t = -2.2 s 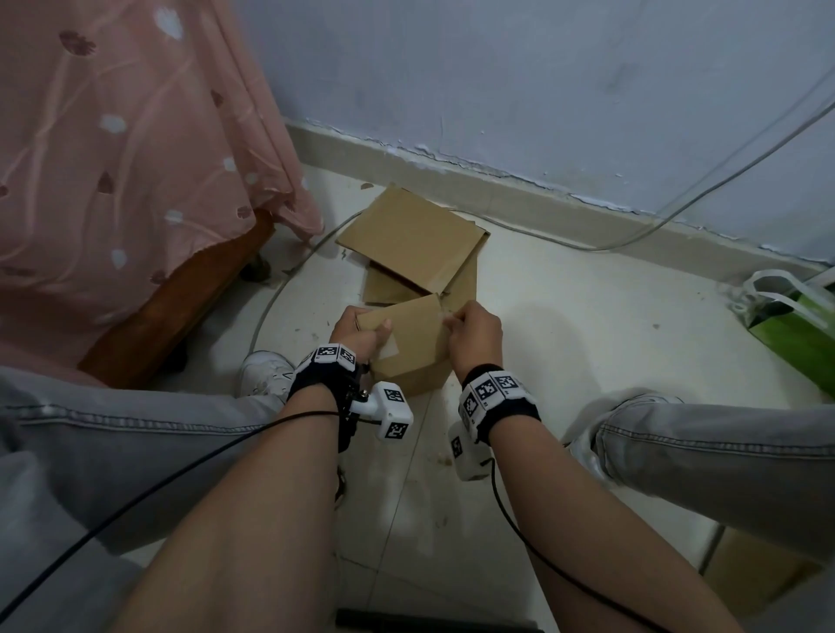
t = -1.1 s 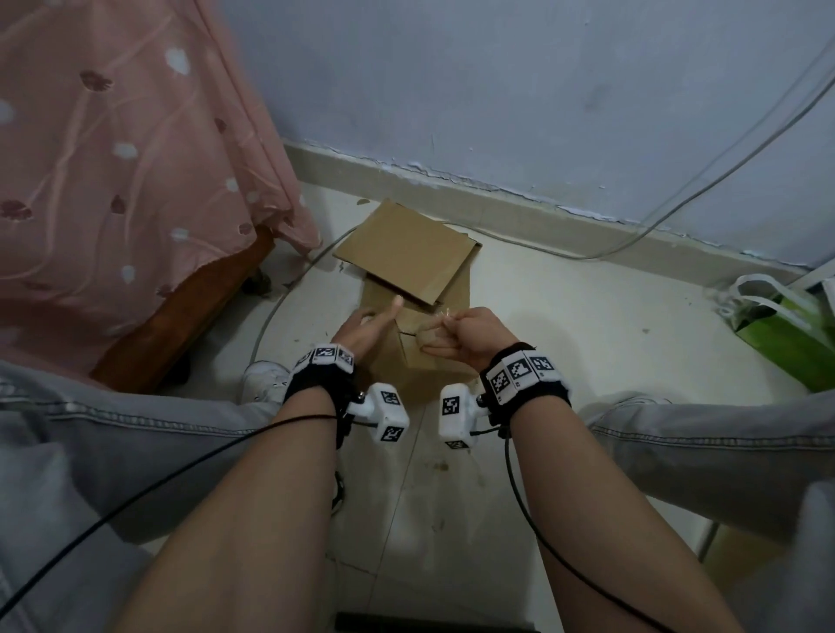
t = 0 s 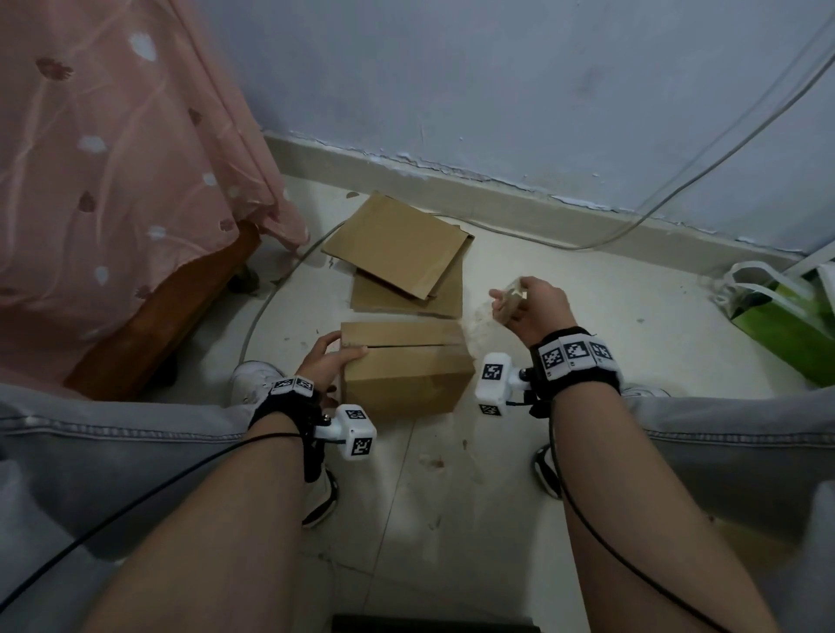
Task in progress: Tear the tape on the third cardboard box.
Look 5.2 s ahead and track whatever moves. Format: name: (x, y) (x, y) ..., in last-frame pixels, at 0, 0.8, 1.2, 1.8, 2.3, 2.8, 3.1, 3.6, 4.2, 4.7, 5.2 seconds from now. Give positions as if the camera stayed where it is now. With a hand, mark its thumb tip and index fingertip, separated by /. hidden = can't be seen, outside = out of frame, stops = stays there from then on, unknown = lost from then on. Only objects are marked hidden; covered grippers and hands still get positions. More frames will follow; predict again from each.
small brown cardboard box: (404, 367) (400, 359) (400, 353) (390, 346) (398, 358) (411, 347) (411, 347) (395, 346) (407, 349) (388, 351) (379, 361)
clear packing tape strip: (496, 311) (458, 336) (478, 326) (485, 322) (433, 334) (444, 316) (450, 319) (473, 317) (441, 298) (486, 290) (496, 296)
left hand: (370, 347)/(349, 333) (390, 393)/(383, 323) (379, 393)/(365, 320) (367, 386)/(336, 318) (378, 405)/(351, 324) (396, 375)/(387, 300) (391, 375)/(375, 309) (367, 375)/(351, 315) (416, 359)/(396, 269) (353, 383)/(348, 313) (352, 406)/(328, 335)
right hand: (518, 286)/(505, 289) (505, 281)/(482, 305) (551, 244)/(527, 278) (584, 258)/(562, 279) (418, 346)/(436, 341) (444, 324)/(443, 324) (454, 320)/(459, 319) (503, 302)/(496, 305) (449, 288)/(438, 283) (507, 275)/(499, 273) (517, 275)/(527, 285)

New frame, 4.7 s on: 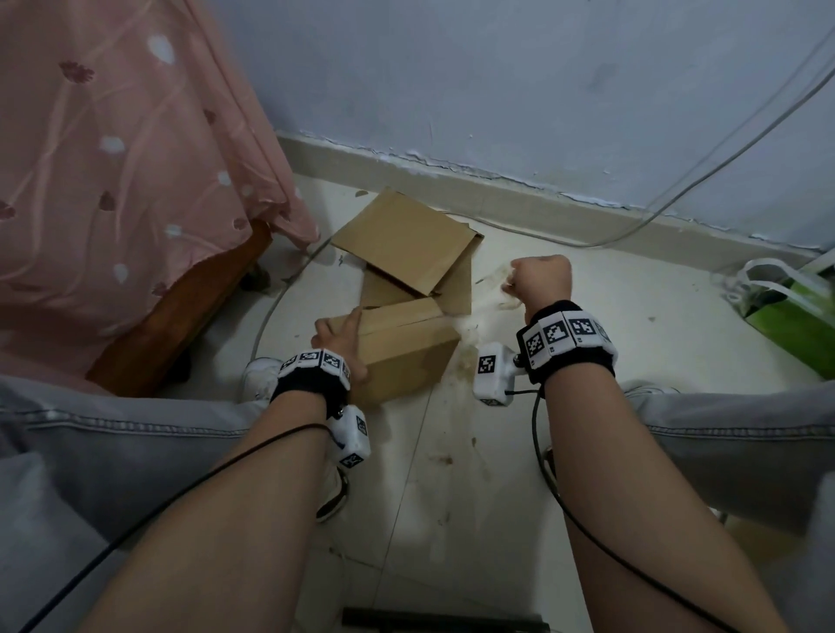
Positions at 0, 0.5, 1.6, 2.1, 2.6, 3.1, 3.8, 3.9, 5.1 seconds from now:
clear packing tape strip: (496, 287) (506, 293) (464, 335) (461, 341) (475, 345) (459, 344) (460, 335) (460, 336) (454, 330)
left hand: (363, 379)/(358, 311) (362, 402)/(339, 332) (360, 401)/(337, 333) (361, 396)/(341, 330) (358, 395)/(341, 331) (360, 395)/(344, 331) stops
right hand: (517, 272)/(509, 270) (527, 273)/(537, 282) (470, 338)/(481, 341) (466, 352)/(472, 358) (486, 357)/(495, 364) (472, 346)/(478, 352) (485, 346)/(483, 342) (481, 349)/(485, 337) (465, 327)/(448, 329)

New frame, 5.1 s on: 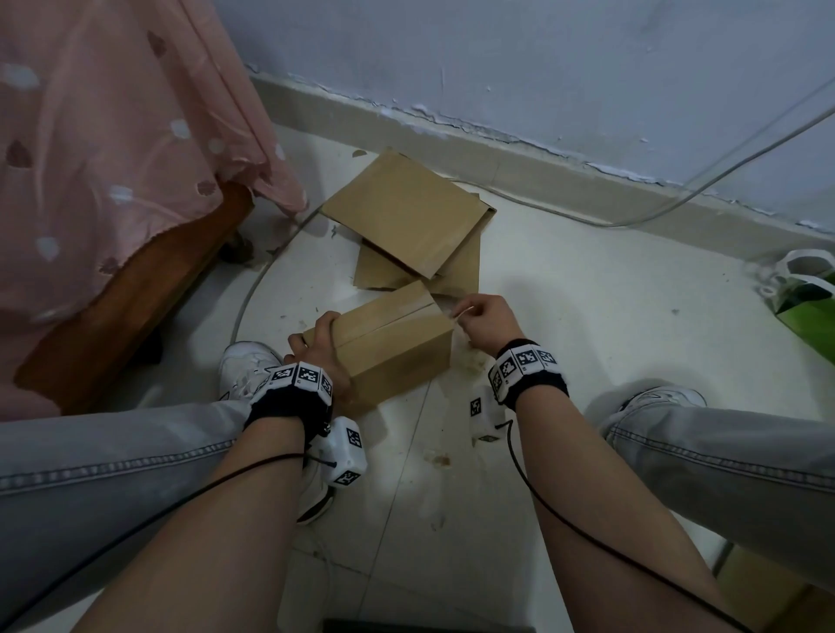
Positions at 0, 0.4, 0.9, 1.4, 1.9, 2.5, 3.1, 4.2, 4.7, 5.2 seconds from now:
small brown cardboard box: (388, 345) (387, 345) (388, 344) (387, 344) (388, 344) (388, 343) (392, 341) (362, 354) (381, 344) (379, 343)
clear packing tape strip: (459, 324) (460, 318) (483, 328) (476, 338) (474, 338) (468, 349) (468, 349) hidden hidden hidden
left hand: (347, 397)/(339, 320) (346, 397)/(338, 321) (347, 398)/(338, 320) (347, 395)/(337, 321) (350, 397)/(338, 320) (346, 395)/(339, 321) (371, 383)/(334, 318) (367, 379)/(333, 297) (394, 362)/(357, 293) (397, 363)/(361, 293)
right hand: (471, 317)/(452, 319) (479, 328)/(454, 321) (497, 324)/(505, 319) (495, 353)/(495, 347) (488, 356)/(491, 354) (498, 346)/(487, 339) (470, 282)/(479, 272) (391, 329)/(388, 310) (380, 308)/(405, 294) (386, 310)/(406, 312)

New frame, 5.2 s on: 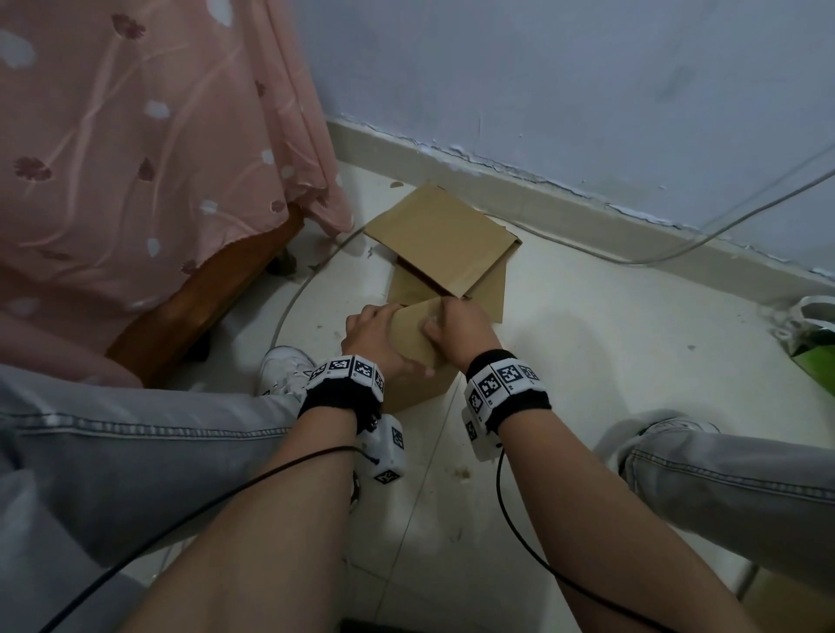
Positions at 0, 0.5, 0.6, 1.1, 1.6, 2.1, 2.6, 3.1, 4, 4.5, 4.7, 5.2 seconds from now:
small brown cardboard box: (415, 352) (415, 352) (416, 352) (417, 351) (421, 349) (420, 350) (425, 347) (434, 323) (433, 344) (436, 334) (431, 333) (427, 333)
clear packing tape strip: hidden hidden hidden hidden (444, 314) (441, 313) (460, 315) (440, 307) (449, 329) (462, 311) (454, 307) (452, 299)
left hand: (431, 371)/(400, 306) (432, 372)/(401, 308) (431, 372)/(402, 307) (433, 372)/(403, 307) (436, 370)/(405, 307) (437, 367)/(405, 304) (435, 367)/(400, 305) (431, 369)/(408, 283) (399, 393)/(392, 306) (426, 359)/(405, 252) (440, 381)/(428, 279) (425, 365)/(407, 284)
right hand: (424, 322)/(441, 325) (423, 322)/(440, 324) (427, 322)/(442, 323) (429, 317)/(443, 319) (448, 304)/(452, 298) (446, 322)/(452, 312) (479, 315)/(472, 315) (474, 285)/(463, 279) (457, 324)/(464, 327) (467, 310)/(474, 314) (467, 303)/(467, 307) (468, 293)/(477, 292)

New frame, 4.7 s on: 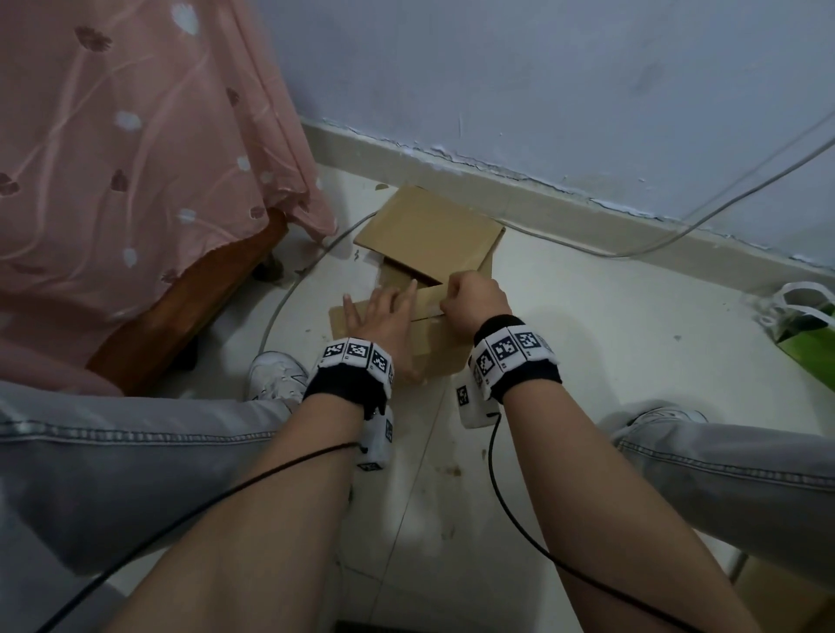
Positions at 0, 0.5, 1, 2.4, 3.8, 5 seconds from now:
small brown cardboard box: (415, 333) (411, 334) (420, 336) (403, 339) (406, 347) (406, 349)
clear packing tape strip: (436, 307) (433, 298) (430, 304) (487, 284) (480, 357) (488, 359)
left hand: (426, 380)/(410, 279) (410, 365)/(389, 285) (410, 370)/(393, 288) (388, 372)/(357, 288) (400, 353)/(361, 283) (409, 356)/(359, 301)
right hand: (449, 302)/(449, 306) (449, 292)/(457, 290) (460, 278)/(460, 272) (503, 281)/(517, 261) (488, 372)/(489, 375) (515, 340)/(519, 351)

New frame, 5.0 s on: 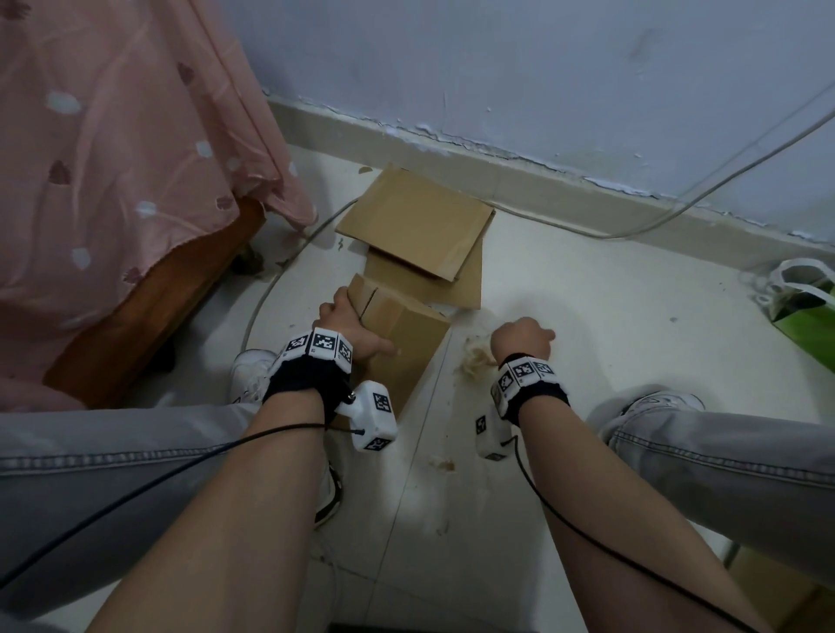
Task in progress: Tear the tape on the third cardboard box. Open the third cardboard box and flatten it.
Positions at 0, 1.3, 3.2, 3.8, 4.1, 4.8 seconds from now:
small brown cardboard box: (393, 345) (404, 354) (407, 351) (405, 321) (400, 324) (422, 305)
left hand: (396, 352)/(342, 294) (385, 315)/(366, 326) (374, 356)/(366, 352) (384, 342)/(343, 311) (342, 326)/(338, 333) (385, 364)/(350, 268)
right hand: (506, 330)/(511, 340) (385, 351)/(432, 276) (440, 323)/(430, 316) (415, 284)/(393, 277) (438, 323)/(494, 263) (512, 310)/(508, 308)

